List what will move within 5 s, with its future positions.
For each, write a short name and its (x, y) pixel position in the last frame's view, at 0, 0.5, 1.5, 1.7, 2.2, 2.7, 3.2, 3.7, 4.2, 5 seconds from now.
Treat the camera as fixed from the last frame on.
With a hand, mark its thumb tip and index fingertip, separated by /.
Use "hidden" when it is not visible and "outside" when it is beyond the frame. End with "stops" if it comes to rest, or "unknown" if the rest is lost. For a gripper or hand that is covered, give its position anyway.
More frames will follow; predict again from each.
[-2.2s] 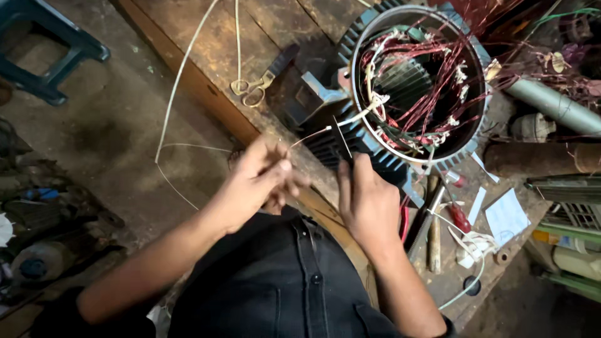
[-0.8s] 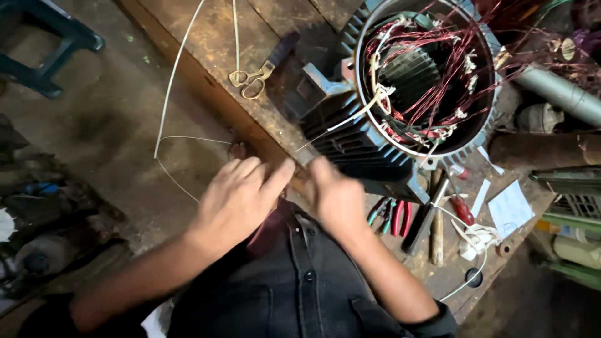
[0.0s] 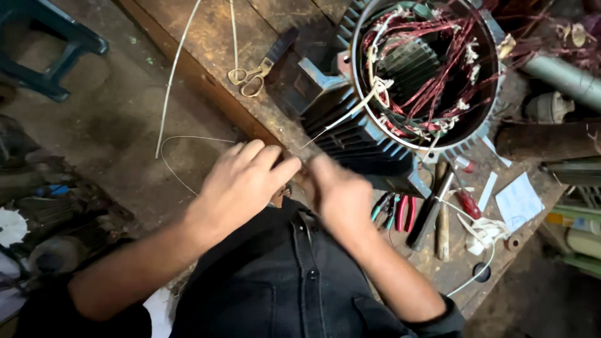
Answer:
small dark-bladed knife: (303, 161) (345, 141) (329, 134) (308, 154) (303, 163) (308, 153) (320, 142) (331, 146) (329, 139) (328, 149)
copper lead wires in thick white sleeve: (327, 129) (325, 113) (326, 123) (326, 125) (332, 127) (329, 124) (327, 125) (327, 119) (329, 126) (355, 129)
left hand: (280, 190)/(290, 164) (289, 173)/(293, 144) (272, 171)/(288, 153) (280, 186)/(290, 156) (289, 182)/(292, 154) (289, 178)/(289, 158) (291, 190)/(292, 152) (291, 156)/(288, 152) (289, 191)/(292, 158) (311, 131)/(317, 117)
right hand: (319, 170)/(328, 166) (333, 168)/(340, 159) (316, 164)/(326, 161) (313, 169)/(322, 160) (324, 174)/(332, 166) (316, 168)/(325, 161) (316, 162)/(326, 157) (321, 168)/(333, 165) (316, 163)/(327, 158) (329, 162)/(328, 134)

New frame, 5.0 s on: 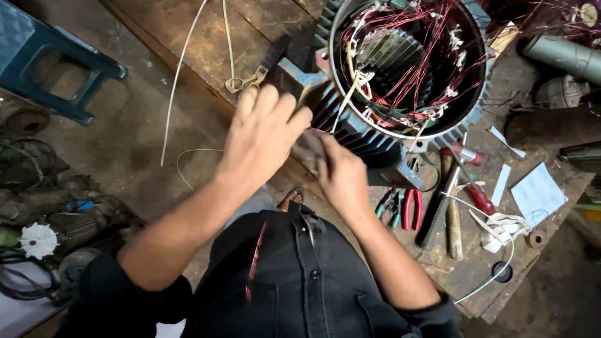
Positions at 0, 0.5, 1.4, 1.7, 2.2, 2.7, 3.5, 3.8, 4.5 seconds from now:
small dark-bladed knife: (315, 146) (324, 164) (295, 158) (312, 139) (293, 153) (293, 163) (300, 152) (317, 140) (341, 133)
copper lead wires in thick white sleeve: (335, 122) (332, 127) (314, 129) (312, 126) (313, 124) (314, 126) (314, 127) (313, 124) (312, 112)
left hand: (292, 127)/(297, 113) (309, 145)/(314, 122) (281, 179)/(269, 179) (276, 187)/(267, 182) (273, 186)/(273, 155) (269, 192)/(275, 166) (273, 186)/(281, 158) (271, 189)/(275, 169) (280, 190)/(279, 150)
right hand: (317, 159)/(313, 130) (323, 173)/(323, 154) (301, 164)/(313, 163) (299, 167)/(306, 161) (301, 164)/(311, 158) (299, 172)/(306, 164) (305, 165)/(310, 153) (310, 170)/(313, 164) (329, 150)/(335, 140)

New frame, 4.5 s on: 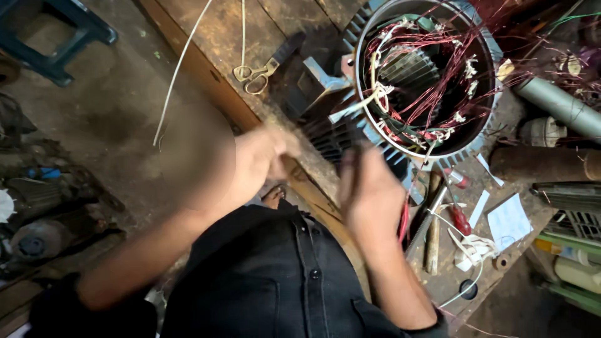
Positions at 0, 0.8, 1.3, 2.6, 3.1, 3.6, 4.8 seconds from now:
small dark-bladed knife: (356, 144) (296, 165) (330, 131) (306, 154) (294, 158) (319, 154) (325, 136)
copper lead wires in thick white sleeve: (332, 118) (327, 129) (326, 126) (327, 127) (325, 126) (328, 124) (324, 118)
left hand: (289, 191)/(293, 151) (273, 188)/(276, 166) (270, 195)/(285, 158) (291, 171)/(294, 158) (263, 169)/(284, 151) (272, 168)/(287, 156) (280, 181)/(290, 148)
right hand: (341, 158)/(350, 149) (305, 173)/(312, 163) (321, 161)/(324, 157) (308, 169)/(316, 165) (302, 168)/(314, 159) (325, 165)/(334, 155) (309, 164)/(318, 160)

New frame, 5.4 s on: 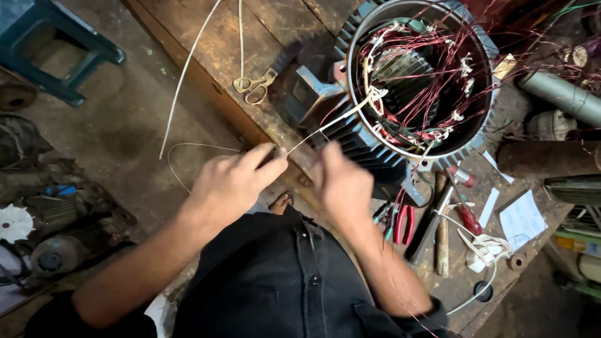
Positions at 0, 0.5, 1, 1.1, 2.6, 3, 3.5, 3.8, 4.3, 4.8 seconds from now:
small dark-bladed knife: (322, 143) (304, 173) (371, 155) (334, 160) (342, 162) (357, 189) (349, 174) (332, 143) (323, 152) (301, 163)
copper lead wires in thick white sleeve: (320, 130) (328, 137) (323, 134) (321, 134) (325, 137) (343, 117) (327, 129) (327, 135) (325, 134) (323, 132)
left hand: (271, 178)/(283, 155) (293, 187)/(285, 162) (313, 148)/(318, 157) (290, 162)/(295, 170) (305, 186)/(302, 155) (312, 156)/(314, 135) (321, 151)/(315, 144) (282, 196)/(284, 183) (276, 201)/(279, 184) (274, 198)/(286, 162)
right hand: (308, 170)/(319, 168) (311, 179)/(320, 177) (360, 167)/(360, 169) (332, 168)/(338, 163) (335, 178)/(338, 180) (350, 197)/(349, 201) (344, 187)/(347, 188) (324, 175)/(327, 173) (314, 176)/(317, 167) (324, 173)/(327, 168)

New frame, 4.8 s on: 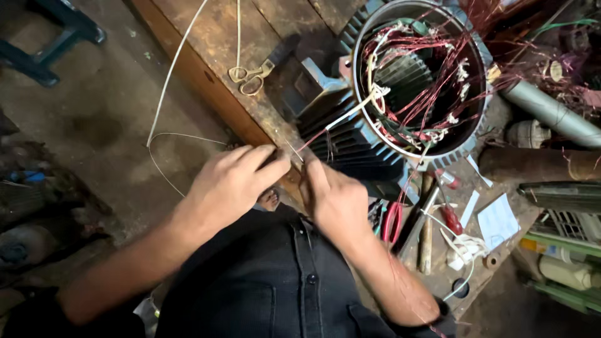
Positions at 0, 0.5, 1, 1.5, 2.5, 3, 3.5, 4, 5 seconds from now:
small dark-bladed knife: (300, 159) (296, 164) (349, 135) (327, 133) (304, 158) (297, 164) (320, 143) (319, 142) (310, 152)
left hand: (273, 193)/(288, 156) (271, 198)/(282, 164) (278, 154)/(283, 144) (270, 191)/(288, 158) (273, 188)/(288, 165) (285, 189)/(284, 161) (267, 194)/(282, 168) (274, 189)/(283, 166) (272, 192)/(286, 163)
right hand: (323, 170)/(326, 165) (308, 172)/(312, 161) (333, 158)/(342, 148) (316, 155)/(325, 157) (309, 165)/(317, 156) (305, 174)/(311, 162) (313, 159)/(322, 155) (310, 158)/(319, 156) (306, 164)/(315, 158)

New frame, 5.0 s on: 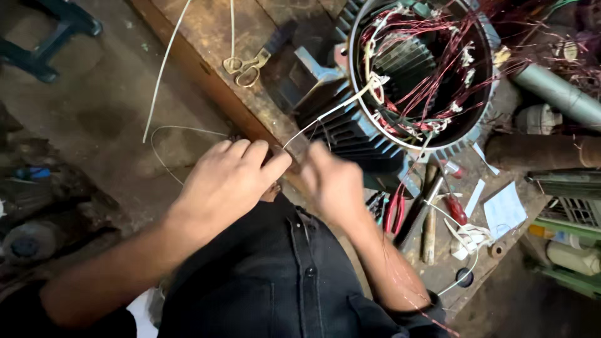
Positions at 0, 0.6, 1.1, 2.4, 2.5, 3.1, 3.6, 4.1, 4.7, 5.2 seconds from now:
small dark-bladed knife: (307, 146) (297, 144) (292, 160) (288, 163) (320, 137) (361, 204) (358, 216) (362, 215) (402, 222) (357, 201)
copper lead wires in thick white sleeve: (318, 119) (320, 118) (320, 120) (319, 128) (320, 123) (341, 105) stops
long copper lead wires in thin sleeve: (416, 161) (416, 161) (416, 161) (416, 161) (416, 161) (416, 161) (416, 161) (416, 161) (429, 203) (404, 175)
left hand: (268, 189)/(281, 160) (267, 180)/(280, 152) (274, 180)/(275, 152) (275, 159)/(278, 163) (277, 157)/(278, 164) (276, 112)/(278, 99) (375, 94)/(384, 82) (404, 137)/(414, 124) (422, 173)/(439, 177) (472, 150)/(478, 130)
right hand: (303, 159)/(312, 152) (313, 156)/(320, 153) (298, 169)/(305, 161) (294, 169)/(304, 169) (312, 149)/(318, 149) (356, 211)/(359, 215) (354, 225)/(359, 229) (357, 226)/(360, 229) (400, 240)/(408, 240) (357, 212)/(373, 213)

